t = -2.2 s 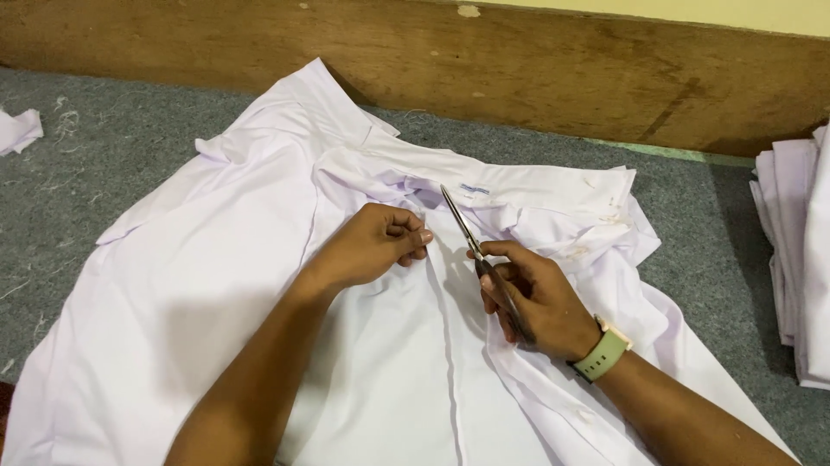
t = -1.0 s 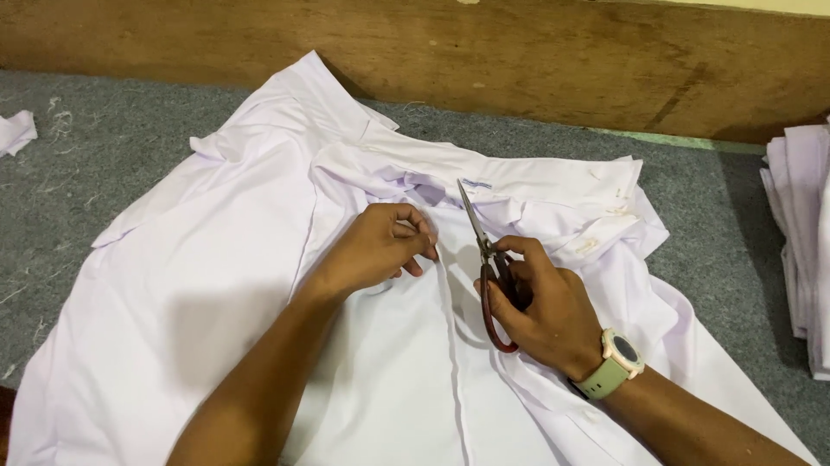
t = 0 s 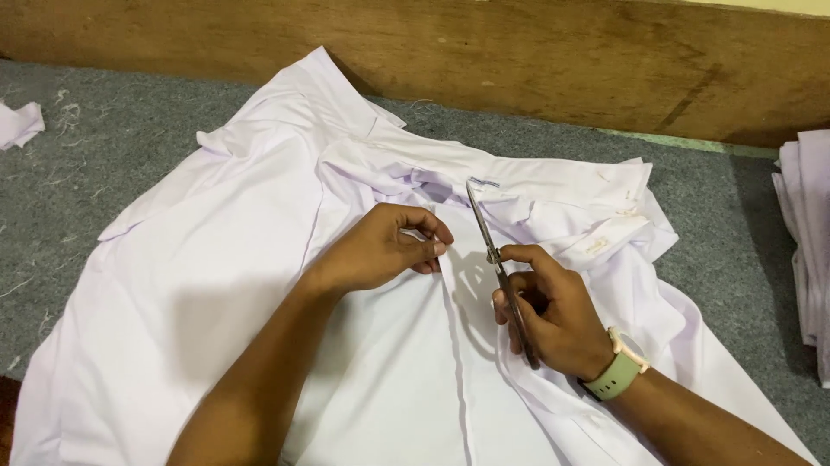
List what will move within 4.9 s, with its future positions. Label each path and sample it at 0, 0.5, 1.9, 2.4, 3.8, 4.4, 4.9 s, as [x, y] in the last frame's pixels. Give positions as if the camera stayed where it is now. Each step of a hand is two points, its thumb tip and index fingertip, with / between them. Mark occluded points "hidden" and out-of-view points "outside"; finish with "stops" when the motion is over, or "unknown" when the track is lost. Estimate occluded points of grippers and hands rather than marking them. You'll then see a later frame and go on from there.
scissors with dark red handles: [497, 263] [498, 269] [501, 279] [506, 273] [483, 289] [482, 281] [483, 279]
left hand: [443, 248]/[449, 245] [442, 258]/[450, 234] [441, 253]/[448, 216] [425, 246]/[439, 224] [406, 262]/[407, 222] [419, 251]/[422, 221] [420, 251]/[423, 227]
right hand: [499, 294]/[491, 261] [511, 270]/[483, 281] [515, 277]/[500, 294] [523, 273]/[493, 279] [478, 322]/[492, 272] [485, 309]/[493, 265] [484, 310]/[493, 265]

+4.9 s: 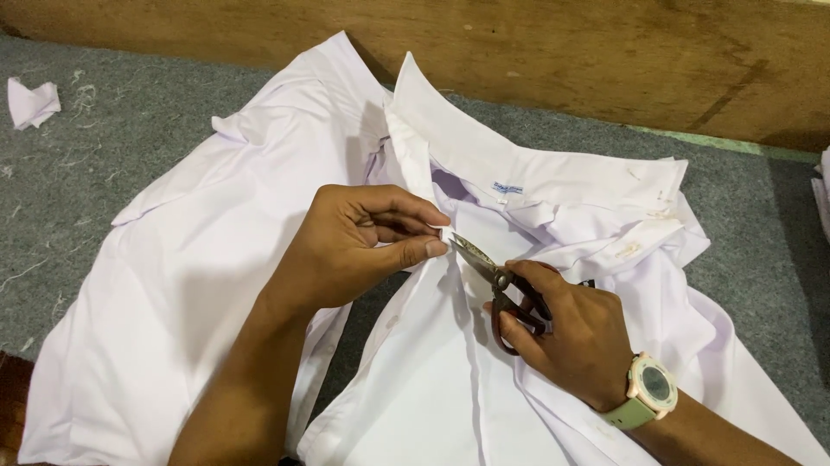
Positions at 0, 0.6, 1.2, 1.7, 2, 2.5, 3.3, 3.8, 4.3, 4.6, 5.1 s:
left hand: [443, 249]/[446, 224] [443, 249]/[448, 226] [443, 248]/[448, 225] [457, 261]/[462, 238] [462, 264]/[466, 236] [463, 260]/[461, 237] [463, 260]/[465, 241] [462, 259]/[467, 239] [461, 256]/[460, 240] [457, 239]/[462, 219] [444, 228]/[447, 208]

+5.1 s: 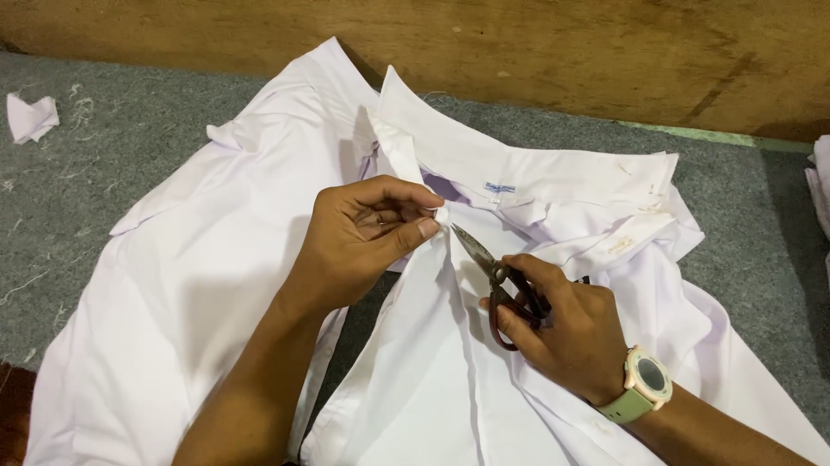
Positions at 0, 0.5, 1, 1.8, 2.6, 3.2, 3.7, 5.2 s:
left hand: [435, 226]/[437, 206] [438, 233]/[440, 214] [442, 237]/[444, 218] [441, 236]/[440, 214] [458, 252]/[458, 230] [457, 248]/[454, 227] [460, 253]/[460, 229] [442, 224]/[434, 204]

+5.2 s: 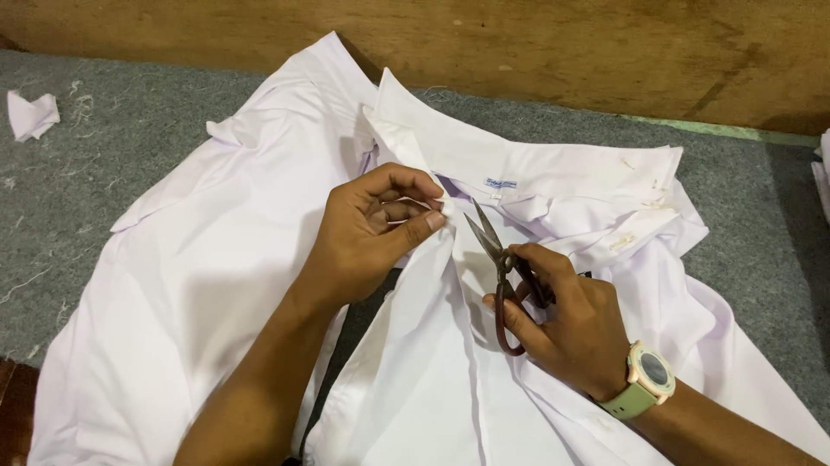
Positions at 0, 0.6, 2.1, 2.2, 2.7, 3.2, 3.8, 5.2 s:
scissors with dark red handles: [506, 264] [498, 296] [526, 293] [525, 294] [525, 292] [524, 290] [527, 286] [538, 277]
left hand: [443, 220]/[435, 200] [409, 180]/[398, 166] [482, 297]/[512, 243] [485, 297]/[509, 242] [480, 311]/[515, 262] [486, 310]/[479, 294] [484, 309]/[477, 299] [484, 304]/[477, 301]
right hand: [493, 303]/[521, 248] [493, 325]/[502, 275] [489, 320]/[526, 271] [490, 315]/[526, 271] [496, 307]/[521, 269] [502, 301]/[514, 265] [504, 302]/[516, 267] [503, 301]/[522, 259]

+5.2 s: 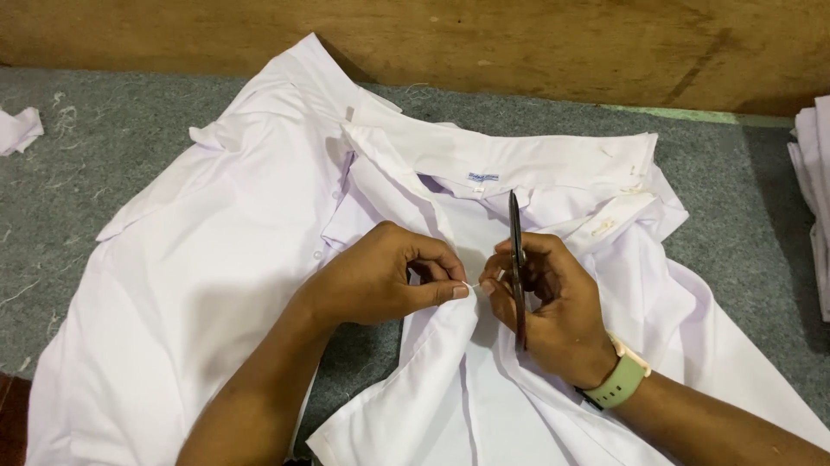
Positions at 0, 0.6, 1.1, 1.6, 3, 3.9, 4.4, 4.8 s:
scissors with dark red handles: [517, 265] [523, 265] [509, 276] [505, 276] [511, 271] [526, 257] [534, 254] [534, 259]
left hand: [466, 294]/[459, 293] [463, 288]/[461, 284] [469, 296]/[458, 293] [467, 306]/[465, 304] [467, 297]/[470, 304] [464, 296]/[462, 304] [461, 295]/[454, 304] [458, 292]/[472, 261]
right hand: [484, 291]/[501, 249] [481, 296]/[502, 254] [476, 295]/[492, 258] [472, 298]/[489, 259] [480, 292]/[490, 258] [491, 281]/[508, 247] [496, 275]/[518, 243] [495, 273]/[519, 241]

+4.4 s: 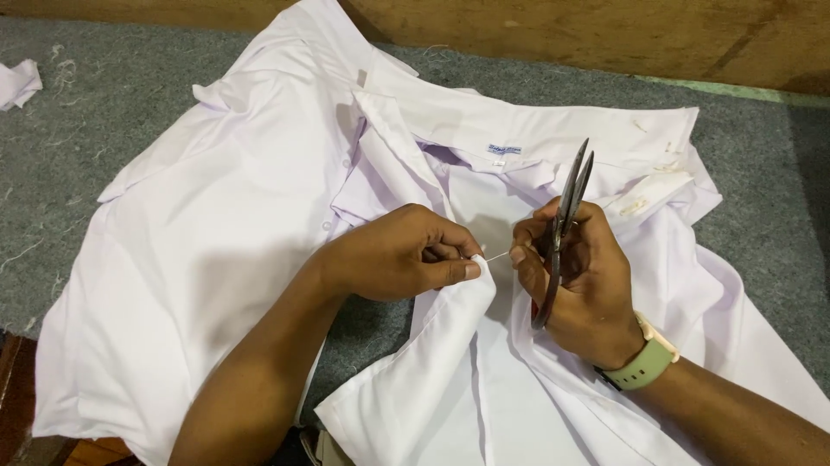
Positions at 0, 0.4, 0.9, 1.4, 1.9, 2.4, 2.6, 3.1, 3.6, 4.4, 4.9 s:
scissors with dark red handles: [559, 233] [559, 238] [571, 228] [544, 251] [536, 255] [537, 256] [531, 257] [515, 262] [504, 268] stops
left hand: [478, 273]/[470, 282] [476, 269]/[492, 238] [475, 261]/[489, 257] [455, 243]/[460, 238] [449, 227]/[451, 225] [444, 224]/[455, 223] [449, 228]/[454, 227] [455, 236]/[460, 235] [471, 249]/[473, 253] stops
right hand: [516, 253]/[542, 220] [515, 252]/[543, 218] [523, 252]/[549, 212] [540, 294]/[526, 244] [551, 287]/[535, 240] [557, 288]/[542, 239] [552, 286]/[535, 240] [531, 288]/[519, 240] [522, 292]/[509, 244] [520, 293]/[507, 246] [509, 290]/[504, 239]

